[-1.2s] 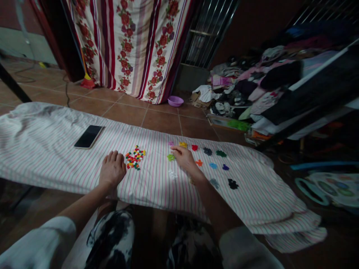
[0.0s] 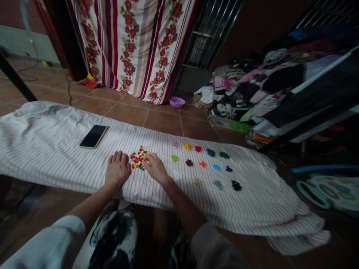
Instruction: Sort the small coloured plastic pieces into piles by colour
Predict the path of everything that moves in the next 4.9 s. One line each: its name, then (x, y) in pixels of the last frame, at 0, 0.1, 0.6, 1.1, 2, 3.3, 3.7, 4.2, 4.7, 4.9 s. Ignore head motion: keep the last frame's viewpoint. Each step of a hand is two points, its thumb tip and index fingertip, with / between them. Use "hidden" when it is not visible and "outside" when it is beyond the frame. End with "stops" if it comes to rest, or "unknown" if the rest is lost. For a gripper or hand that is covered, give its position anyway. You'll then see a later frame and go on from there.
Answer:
small orange plastic piece: (144, 158) (144, 159) (170, 155) (204, 161) (201, 162) hidden hidden hidden hidden hidden
small yellow plastic piece: hidden hidden hidden hidden hidden hidden hidden hidden (142, 157) (169, 147)
right hand: (145, 162)/(142, 161) (146, 162)/(143, 161) (171, 159)/(168, 157) (207, 162)/(202, 160) (204, 162)/(199, 161) (136, 166)/(135, 164) (135, 165)/(133, 164) (134, 165)/(132, 164) (145, 160)/(141, 159) (170, 150)/(167, 148)

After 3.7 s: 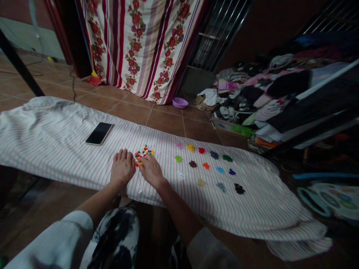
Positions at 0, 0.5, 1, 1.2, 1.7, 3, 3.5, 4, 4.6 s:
small yellow plastic piece: hidden hidden (148, 156) (174, 148) (195, 151) hidden hidden hidden hidden
right hand: (140, 164)/(138, 163) (139, 164)/(137, 163) (150, 159)/(147, 158) (175, 151)/(172, 148) (199, 152)/(195, 151) unknown

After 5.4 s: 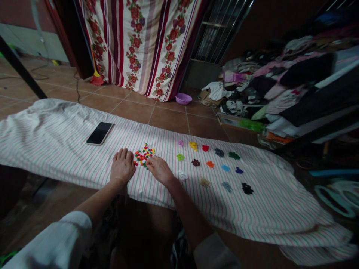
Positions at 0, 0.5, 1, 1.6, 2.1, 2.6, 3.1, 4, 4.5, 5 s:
small orange plastic piece: hidden (145, 162) (168, 152) (214, 166) (213, 166) (213, 167) (213, 166) hidden hidden hidden
right hand: (148, 165)/(146, 167) (148, 164)/(145, 164) (171, 154)/(167, 153) (217, 169)/(212, 165) (217, 169)/(212, 166) (217, 171)/(211, 169) (216, 170)/(211, 167) (165, 154)/(160, 152) (142, 156)/(138, 157) (139, 156)/(137, 156)

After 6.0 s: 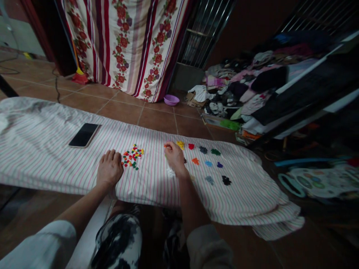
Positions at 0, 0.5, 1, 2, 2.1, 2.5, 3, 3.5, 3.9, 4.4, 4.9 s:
small orange plastic piece: (165, 146) (198, 158) (197, 160) hidden hidden hidden hidden hidden hidden hidden hidden
left hand: (120, 160)/(120, 156) (120, 160)/(120, 156) (120, 160)/(120, 156) (120, 160)/(119, 156) (120, 160)/(119, 156) (120, 159)/(119, 156) (119, 159)/(119, 155) (120, 160)/(120, 155) (119, 160)/(120, 155) (119, 160)/(120, 155) (133, 167)/(128, 151)
right hand: (168, 149)/(164, 147) (200, 160)/(197, 158) (198, 163)/(195, 161) (196, 157)/(193, 154) (192, 155)/(189, 152) (160, 151)/(155, 149) (147, 152)/(141, 149) (145, 152)/(138, 149) (141, 150)/(134, 148) (135, 150)/(127, 147) (148, 153)/(144, 148)

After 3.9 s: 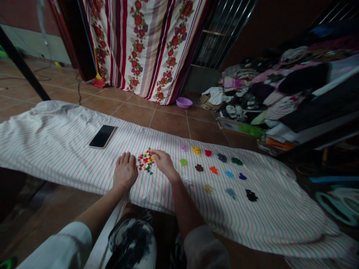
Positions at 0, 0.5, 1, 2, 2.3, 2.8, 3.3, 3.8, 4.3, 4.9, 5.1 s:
pile of mixed coloured plastic pieces: (146, 161) (144, 162) (148, 164) (159, 161) (158, 163) (161, 164) (164, 164) (167, 167) stops
left hand: (134, 164)/(135, 158) (134, 164)/(135, 158) (147, 172)/(143, 155) (160, 171)/(164, 162) (163, 168)/(165, 158) (169, 167)/(172, 161) (165, 160)/(169, 152) (168, 176)/(173, 166) (169, 174)/(171, 164) (164, 170)/(168, 159) (164, 169)/(166, 159)
right hand: (156, 155)/(149, 152) (149, 154)/(142, 151) (162, 158)/(159, 153) (173, 161)/(168, 156) unknown

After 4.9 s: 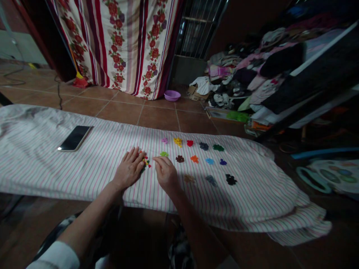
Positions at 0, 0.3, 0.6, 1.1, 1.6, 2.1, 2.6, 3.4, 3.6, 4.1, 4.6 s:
pile of mixed coloured plastic pieces: (145, 161) (144, 161) (143, 161) (142, 162) (141, 162) (136, 162) stops
left hand: (141, 165)/(146, 153) (142, 165)/(145, 154) (150, 172)/(153, 160) (149, 169)/(153, 158) (133, 164)/(143, 155) (142, 181)/(151, 169) (160, 184)/(168, 174) (160, 181)/(165, 165) (155, 178)/(161, 172) (139, 171)/(141, 167) (134, 169)/(137, 166)
right hand: (158, 163)/(151, 159) (171, 162)/(163, 159) (178, 166)/(171, 163) (177, 171)/(170, 167) (171, 171)/(166, 166) (161, 175)/(160, 167) (161, 175)/(160, 173) (163, 178)/(162, 170) (164, 175)/(162, 168) (153, 166)/(148, 164) (147, 167)/(144, 165)

